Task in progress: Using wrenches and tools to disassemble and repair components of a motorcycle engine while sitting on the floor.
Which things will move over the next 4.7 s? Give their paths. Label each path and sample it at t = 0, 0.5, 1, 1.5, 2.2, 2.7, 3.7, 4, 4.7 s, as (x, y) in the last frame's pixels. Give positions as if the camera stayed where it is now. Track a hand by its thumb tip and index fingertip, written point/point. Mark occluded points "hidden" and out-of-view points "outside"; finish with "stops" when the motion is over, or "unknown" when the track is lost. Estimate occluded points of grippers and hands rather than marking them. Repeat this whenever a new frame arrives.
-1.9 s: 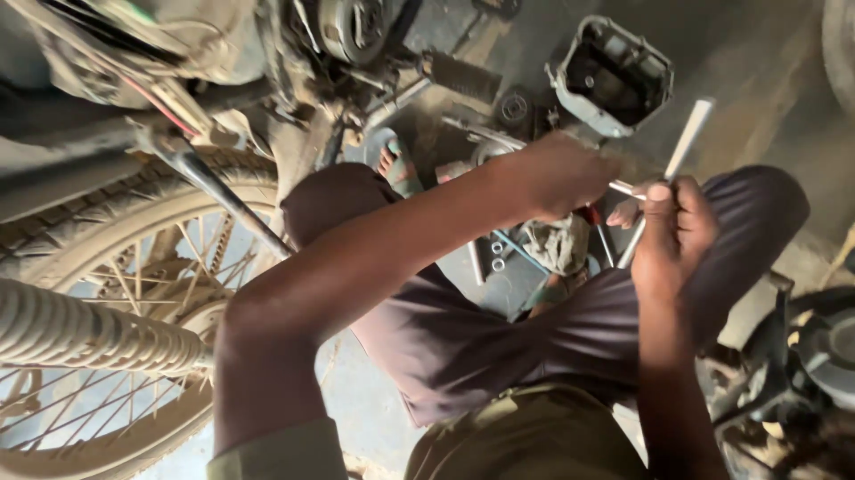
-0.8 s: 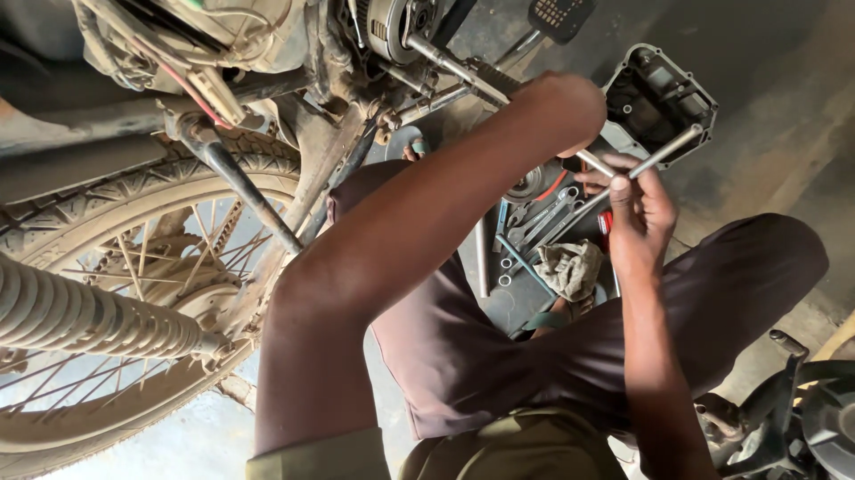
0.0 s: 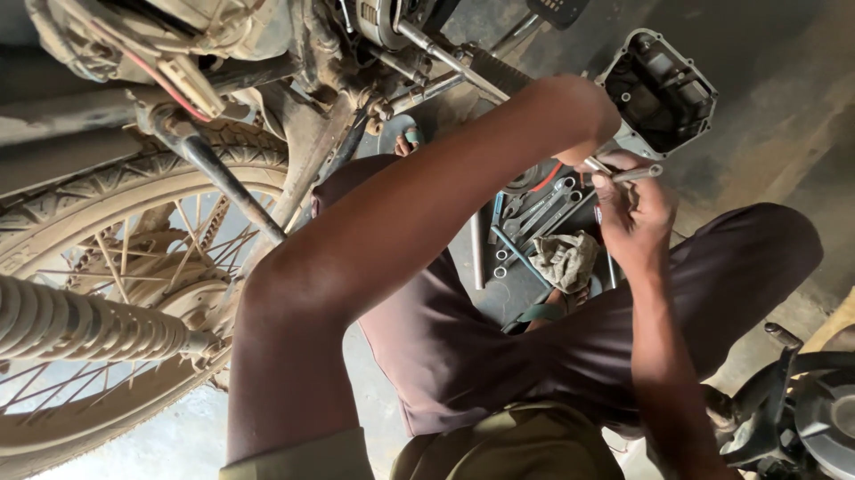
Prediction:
steel T-handle socket wrench: (561, 140) (567, 141) (562, 143) (559, 130) (565, 127) (554, 125) (561, 132) (568, 124) (582, 125)
left hand: (553, 157)/(562, 148) (569, 157)/(577, 154) (575, 168)/(580, 157) (556, 152)/(562, 152) (556, 151)/(562, 151) (562, 155)/(583, 161) (561, 153)/(571, 159) (566, 131)/(578, 132) (550, 129)/(568, 133)
right hand: (601, 174)/(605, 156) (606, 176)/(606, 165) (596, 174)/(607, 165) (801, 114)/(702, 107) (633, 162)/(591, 180) (645, 114)/(591, 143) (653, 158)/(627, 178) (528, 275)/(504, 293) (685, 144)/(686, 120)

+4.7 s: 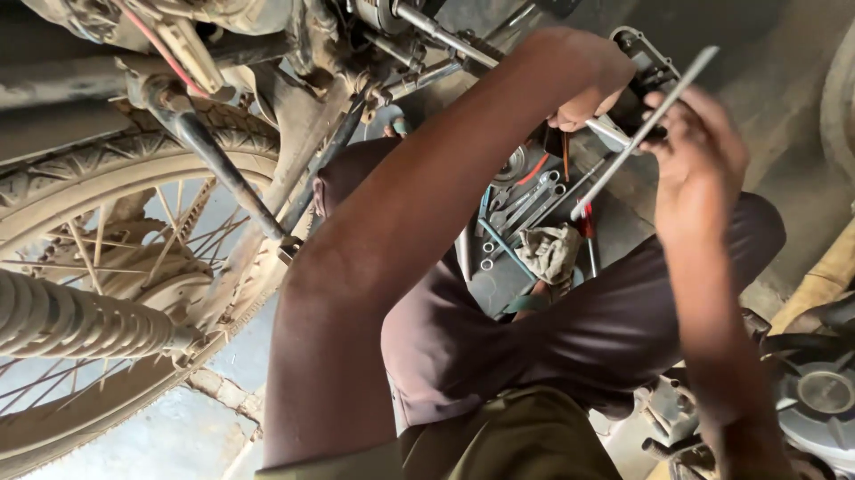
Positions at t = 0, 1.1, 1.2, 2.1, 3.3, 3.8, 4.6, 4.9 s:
steel T-handle socket wrench: (574, 113) (566, 97) (569, 97) (560, 107) (571, 78) (572, 81) (584, 68) (569, 78)
left hand: (542, 118)/(559, 121) (557, 112)/(577, 113) (561, 111)/(578, 112) (557, 113)/(590, 113) (572, 102)/(584, 99) (561, 91)/(592, 82) (569, 71)/(592, 78) (558, 82)/(578, 80)
right hand: (673, 130)/(674, 108) (641, 156)/(627, 123) (635, 151)/(628, 121) (584, 148)/(593, 122) (598, 124)/(603, 103) unknown

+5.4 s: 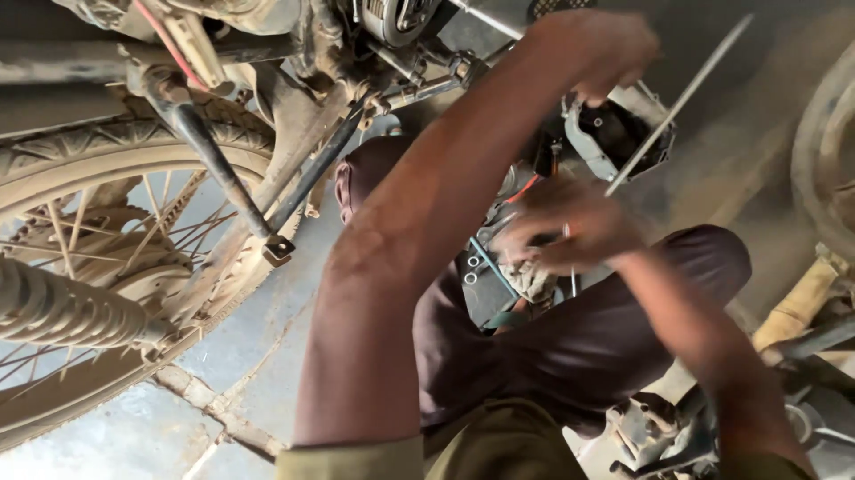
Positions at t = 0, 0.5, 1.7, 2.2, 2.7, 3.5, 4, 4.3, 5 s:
steel T-handle socket wrench: (608, 73) (604, 98) (587, 121) (567, 129) (570, 133) (582, 122) (585, 118) (570, 114) (582, 106)
left hand: (586, 97)/(610, 87) (579, 107)/(603, 103) (564, 133)/(569, 123) (550, 144)/(567, 134) (564, 162)/(570, 158) (569, 150)/(574, 147) (570, 146)/(576, 145) (566, 138)/(571, 142) (571, 124)/(575, 123)
right hand: (525, 238)/(524, 229) (621, 145)/(605, 132) (632, 170)/(625, 148) (612, 183)/(600, 157) (630, 181)/(620, 155) (714, 211)/(682, 203) (764, 109)/(709, 83) (714, 172)/(686, 148) (674, 154)/(600, 152)

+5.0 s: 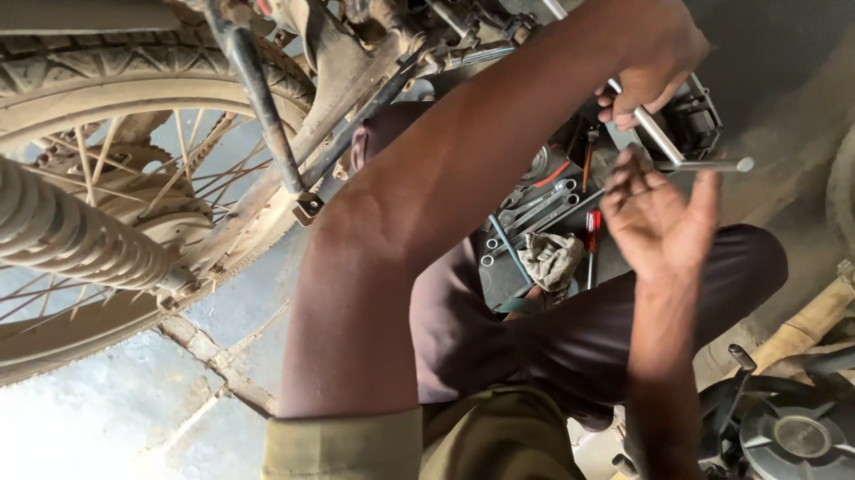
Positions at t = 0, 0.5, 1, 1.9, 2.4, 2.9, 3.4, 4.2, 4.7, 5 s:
steel T-handle socket wrench: (628, 101) (617, 103) (601, 128) (598, 131) (591, 141) (616, 121) (585, 131) (600, 129) (592, 128) (594, 122)
left hand: (614, 119)/(617, 119) (600, 117)/(617, 115) (602, 120)/(617, 120) (583, 150)/(600, 152) (581, 149)/(588, 150) (598, 130)/(607, 135) (599, 179)/(590, 171) (610, 169)/(608, 166) (613, 174)/(604, 158) (585, 171)/(600, 158)
right hand: (717, 163)/(638, 152) (652, 174)/(651, 163) (640, 187)/(649, 169) (642, 177)/(642, 159) (824, 104)/(764, 107) (765, 175)/(697, 160) (689, 195)/(668, 161) (807, 158)/(695, 198) (814, 198)/(739, 185) (599, 222)/(570, 229)

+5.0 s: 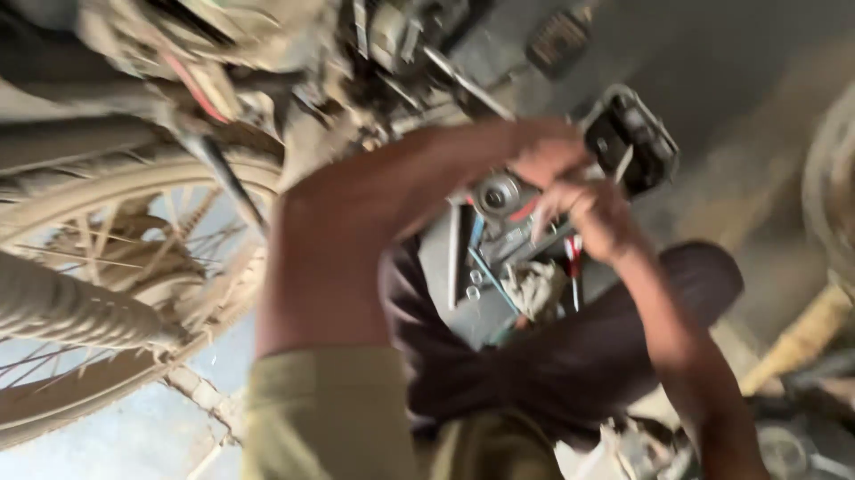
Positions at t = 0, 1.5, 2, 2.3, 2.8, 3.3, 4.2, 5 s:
left hand: (554, 193)/(567, 179) (566, 191)/(552, 185) (554, 184)/(536, 179) (552, 183)/(535, 178) (551, 178)/(540, 176) (540, 173)/(537, 171) (547, 158)/(555, 153) (535, 161)/(521, 153)
right hand: (552, 239)/(535, 248) (621, 203)/(587, 196) (622, 219)/(625, 209) (616, 211)/(599, 196) (617, 217)/(648, 194) (600, 225)/(591, 220) (608, 202)/(611, 181) (595, 197)/(585, 187)

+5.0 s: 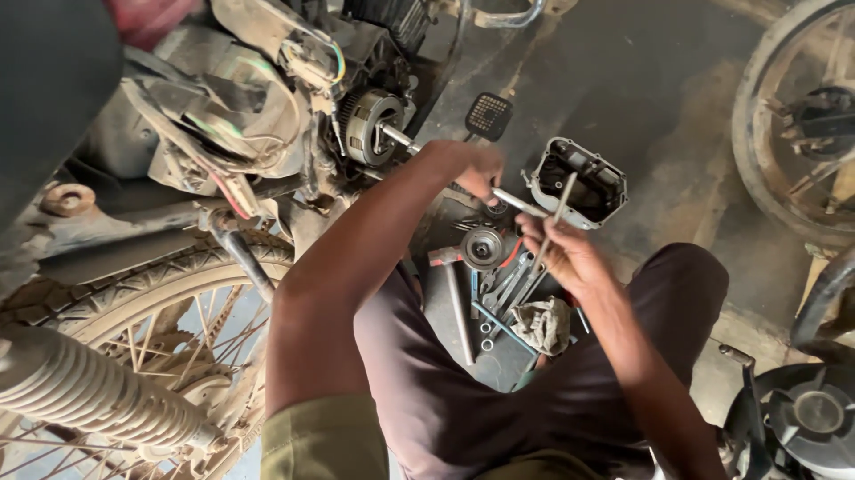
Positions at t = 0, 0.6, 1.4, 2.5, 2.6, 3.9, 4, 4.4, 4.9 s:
steel T-handle socket wrench: (492, 191) (498, 185) (508, 168) (496, 201) (495, 209) (485, 213) (483, 211) (490, 202) (498, 205)
left hand: (490, 205)/(478, 202) (524, 223)/(522, 209) (528, 191)/(528, 177) (505, 222)/(511, 207) (504, 227)/(510, 213) (498, 242)/(503, 227) (505, 243)/(507, 228) (517, 232)/(514, 230) (519, 233)/(516, 224)
right hand: (550, 222)/(539, 216) (541, 216)/(544, 199) (540, 243)/(526, 230) (575, 256)/(574, 239) (567, 261)/(565, 237) (528, 253)/(524, 233) (529, 249)/(525, 227) (550, 235)/(527, 222) (581, 212)/(595, 186)

